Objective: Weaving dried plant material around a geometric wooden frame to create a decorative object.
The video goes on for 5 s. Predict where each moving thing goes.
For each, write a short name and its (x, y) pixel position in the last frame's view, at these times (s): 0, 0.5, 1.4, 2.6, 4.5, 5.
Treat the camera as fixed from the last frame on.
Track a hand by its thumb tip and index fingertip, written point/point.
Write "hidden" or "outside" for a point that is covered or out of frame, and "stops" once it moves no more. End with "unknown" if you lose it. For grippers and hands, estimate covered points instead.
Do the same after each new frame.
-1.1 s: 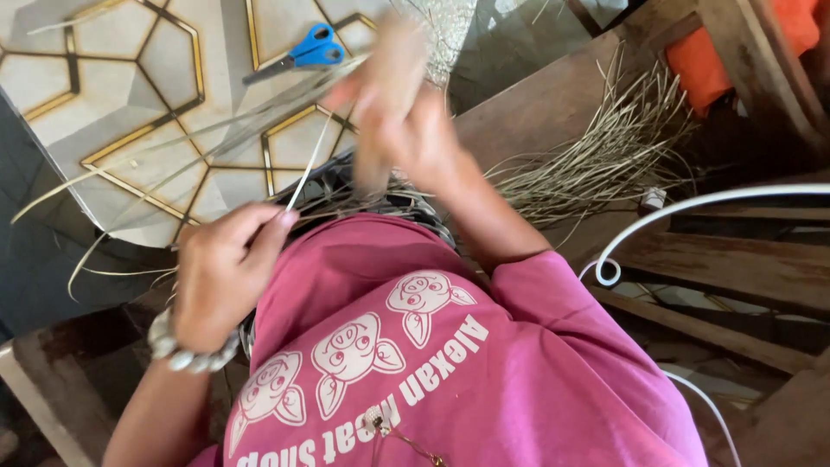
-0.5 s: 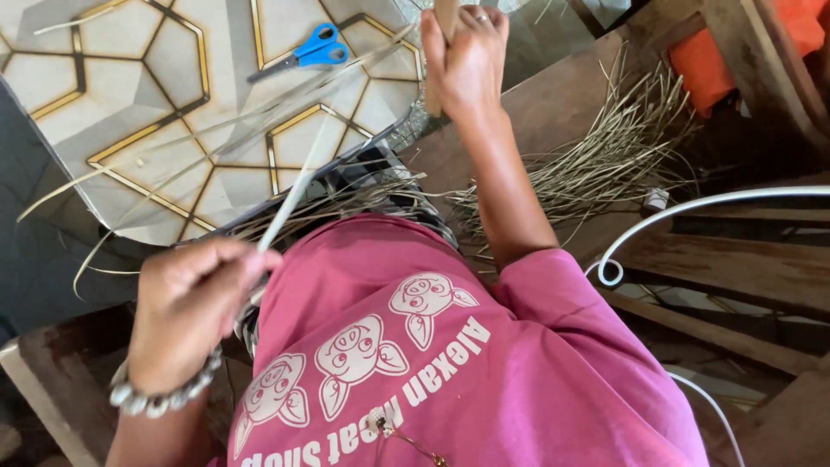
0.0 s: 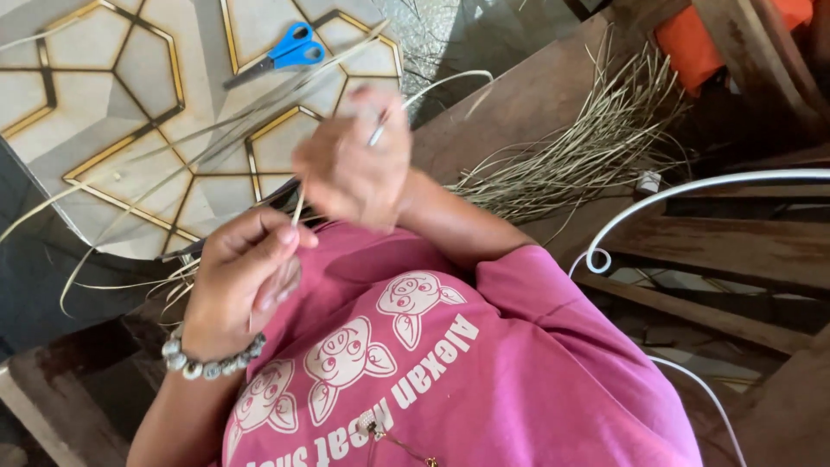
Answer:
flat wooden scraper: (348, 201) (359, 147) (450, 78) (319, 175) (377, 220) (343, 197)
dried leaf strip: (389, 117) (320, 164) (309, 133) (403, 113) (432, 66) (295, 104)
left hand: (289, 238)/(307, 249) (238, 281)/(239, 236) (246, 203)/(246, 217) (296, 212)/(292, 233) (314, 216)/(336, 226) (237, 239)/(243, 254)
right hand: (330, 166)/(328, 167) (353, 143)/(356, 145) (414, 65)/(403, 57) (292, 184)/(292, 165) (343, 186)/(345, 168) (472, 1)/(476, 43)

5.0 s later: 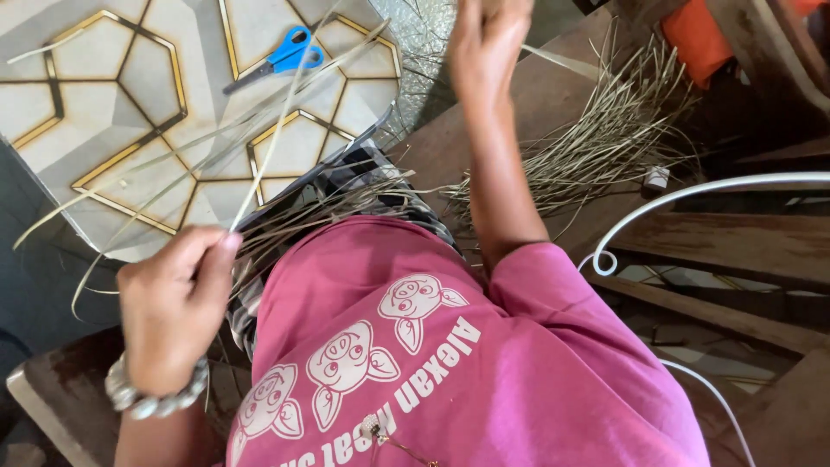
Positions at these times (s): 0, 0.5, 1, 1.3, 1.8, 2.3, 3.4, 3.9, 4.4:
flat wooden scraper: (336, 194) (301, 170) (386, 26) (334, 82) (293, 123) (330, 62) hidden (365, 234) hidden
dried leaf strip: (288, 101) (381, 108) (340, 147) (336, 163) (340, 210) (329, 159) (261, 103) (413, 104) (317, 181)
left hand: (234, 238)/(241, 253) (280, 201)/(279, 205) (252, 293)/(268, 295) (207, 204)/(194, 177) (329, 249)/(349, 208) (186, 221)/(167, 161) (199, 255)/(209, 254) (307, 221)/(306, 218) (252, 259)/(261, 263)
right hand: outside/(472, 33) (272, 183)/(270, 156) (355, 43)/(373, 42) (327, 108)/(335, 101) (295, 132)/(303, 119) (327, 77)/(349, 91) unknown

